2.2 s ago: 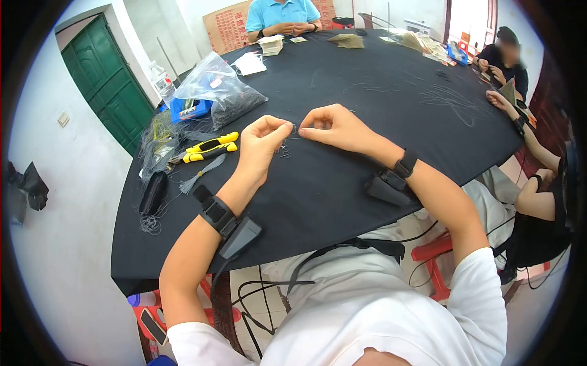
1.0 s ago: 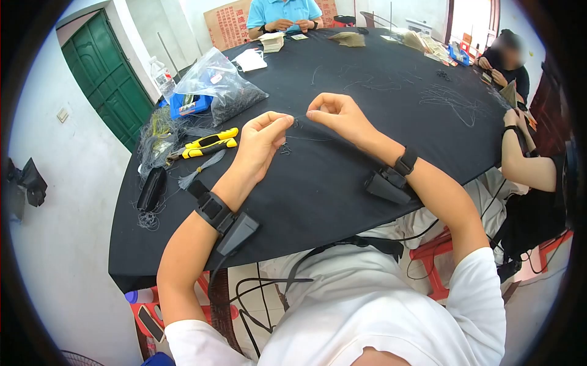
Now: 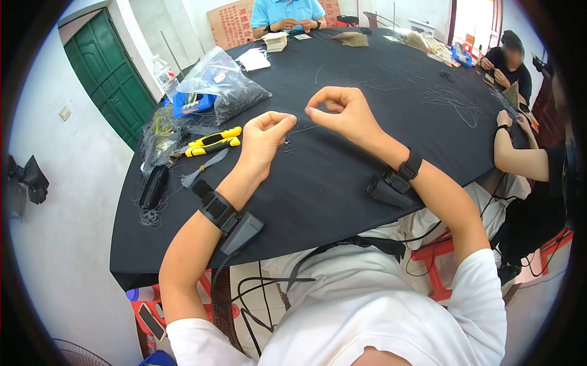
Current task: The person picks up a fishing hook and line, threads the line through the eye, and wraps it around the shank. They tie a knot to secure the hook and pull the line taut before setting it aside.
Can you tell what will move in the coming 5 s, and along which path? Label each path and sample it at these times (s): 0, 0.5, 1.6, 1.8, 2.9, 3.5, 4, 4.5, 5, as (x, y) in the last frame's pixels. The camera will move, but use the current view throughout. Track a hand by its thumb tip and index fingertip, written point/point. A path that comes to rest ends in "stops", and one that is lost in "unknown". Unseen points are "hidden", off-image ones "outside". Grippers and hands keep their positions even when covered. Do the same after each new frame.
thin gray fishing line: (305, 129) (304, 126) (314, 150) (315, 148) stops
right hand: (314, 113)/(314, 110) (318, 110)/(317, 108) (305, 123)/(306, 123) (305, 123)/(306, 124) (307, 123)/(307, 124) (307, 124)/(308, 124) (308, 122)/(309, 122) (310, 117)/(309, 115) (309, 124)/(310, 124)

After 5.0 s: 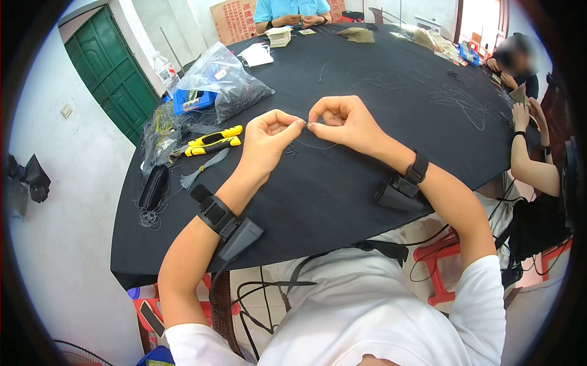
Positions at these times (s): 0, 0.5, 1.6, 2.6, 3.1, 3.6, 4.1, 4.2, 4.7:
small metal fishing hook: (305, 123) (308, 125) (299, 115) (301, 110) (317, 126) (305, 110) (305, 117) (315, 124) (315, 121)
thin gray fishing line: (318, 147) (319, 149) (301, 133) (305, 123) (318, 132) (305, 127) (308, 130) (317, 132) (317, 130)
right hand: (313, 126)/(313, 125) (314, 120)/(311, 119) (311, 137)/(319, 136) (314, 115)/(317, 112) (321, 109)/(322, 106) (313, 133)/(320, 132) (315, 121)/(313, 115) (317, 114)/(316, 108) (316, 124)/(319, 124)

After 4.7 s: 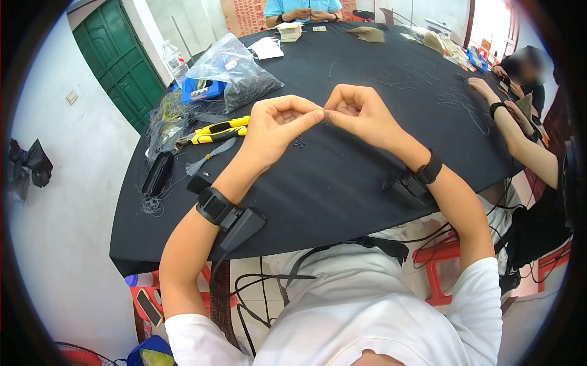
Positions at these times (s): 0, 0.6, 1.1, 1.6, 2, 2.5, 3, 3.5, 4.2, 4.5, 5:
small metal fishing hook: (326, 113) (329, 118) (319, 105) (316, 112) (318, 110) (317, 98) (318, 106) (332, 118) (318, 106) (324, 114) (329, 116)
thin gray fishing line: (327, 122) (331, 126) (317, 121) (318, 124) (318, 119) (314, 113) (320, 121) (335, 123) (312, 124) (326, 129) (333, 123)
left hand: (318, 116)/(321, 111) (324, 122)/(325, 117) (312, 109)/(315, 105) (317, 114)/(318, 113) (314, 112)/(315, 111) (310, 99)/(311, 99) (315, 107)/(316, 105) (325, 121)/(326, 116) (313, 107)/(315, 107) (323, 119)/(323, 116) (323, 119)/(325, 115)
right hand: (326, 116)/(330, 116) (328, 109)/(330, 108) (325, 118)/(330, 117) (326, 119)/(327, 114) (329, 116)/(330, 112) (328, 121)/(333, 119) (328, 113)/(329, 110) (333, 107)/(335, 107) (324, 130)/(329, 128) (332, 114)/(333, 112) (331, 113)/(334, 113)

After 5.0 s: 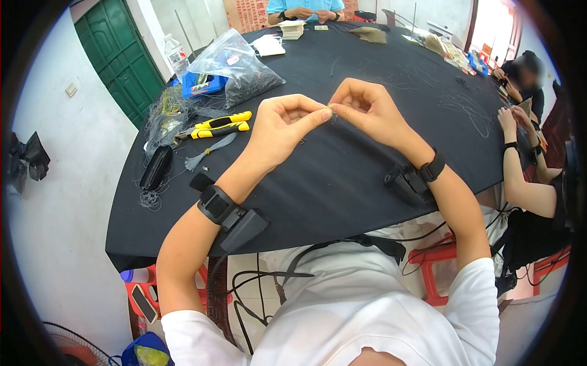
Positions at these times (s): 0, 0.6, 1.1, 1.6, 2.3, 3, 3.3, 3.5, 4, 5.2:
small metal fishing hook: (332, 113) (322, 104) (322, 104) (320, 100) (342, 120) (322, 100) (313, 98) (314, 100) (319, 109) (206, 85)
thin gray fishing line: (336, 120) (316, 118) (318, 119) (317, 112) (346, 130) (318, 114) (316, 111) (314, 112) (318, 115) (262, 107)
left hand: (327, 115)/(328, 111) (317, 105)/(319, 105) (316, 105)/(318, 105) (313, 101)/(318, 101) (338, 122)/(339, 122) (315, 101)/(318, 100) (308, 97)/(310, 96) (309, 100)/(310, 97) (315, 114)/(307, 108) (207, 88)/(200, 89)
right hand: (334, 109)/(337, 110) (326, 129)/(329, 125) (330, 127)/(333, 124) (321, 131)/(324, 128) (338, 100)/(338, 94) (320, 129)/(326, 129) (327, 111)/(323, 100) (328, 107)/(325, 98) (325, 116)/(328, 117) (325, 130)/(331, 132)

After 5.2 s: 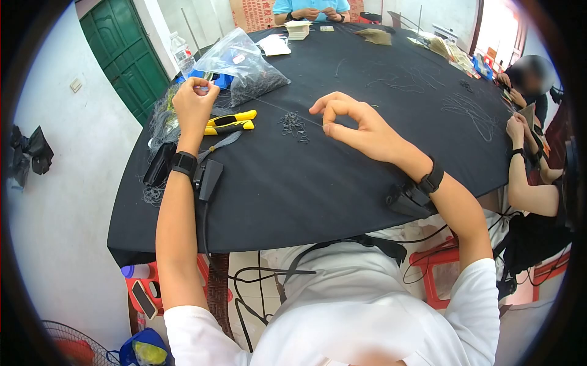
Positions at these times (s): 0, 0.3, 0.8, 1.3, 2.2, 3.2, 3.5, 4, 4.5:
small metal fishing hook: (212, 83) (209, 84) (263, 70) (315, 89) (346, 73) (333, 74) (331, 75) hidden hidden
thin gray fishing line: (268, 106) (265, 106) (295, 124) (309, 137) (341, 70) (338, 38) (316, 58) (336, 70) (336, 70)
left hand: (213, 85)/(206, 86) (207, 86)/(201, 88) (258, 72)/(259, 72) (305, 91)/(309, 83) (300, 89)/(302, 85) (341, 164)/(345, 167) (340, 170)/(343, 171) (341, 173)/(344, 171) (347, 172)/(348, 174)
right hand: (330, 129)/(335, 132) (327, 131)/(333, 132) (325, 140)/(328, 138) (323, 126)/(326, 120) (380, 58)/(378, 60) (369, 25)/(364, 24) (323, 26)/(321, 27) (375, 38)/(370, 31) (484, 108)/(481, 107)

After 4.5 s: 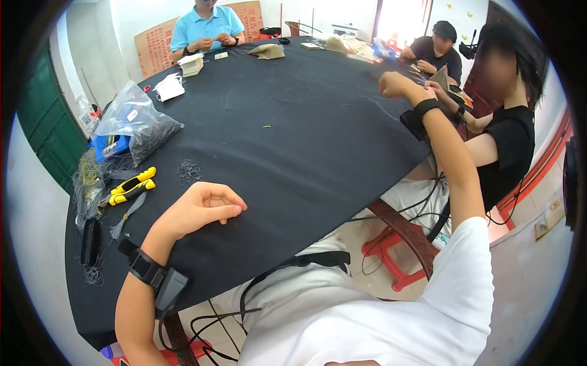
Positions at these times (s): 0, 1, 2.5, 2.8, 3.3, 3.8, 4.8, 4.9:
thin gray fishing line: hidden (325, 96) (255, 135) (237, 131) (217, 170) (225, 172) (266, 124) (265, 123)
left hand: (241, 211)/(244, 211) (238, 208)/(244, 209) (238, 206)/(243, 210) (235, 204)/(241, 207) (182, 163)/(188, 165) (181, 179)/(181, 177) (197, 189)/(195, 185) (199, 190)/(197, 186)
right hand: (386, 90)/(383, 90) (327, 103)/(327, 101) (243, 117)/(246, 113) (216, 74)/(211, 79) (215, 146)/(217, 150) (218, 153)/(218, 155) (215, 161)/(217, 160) (215, 160)/(216, 160)

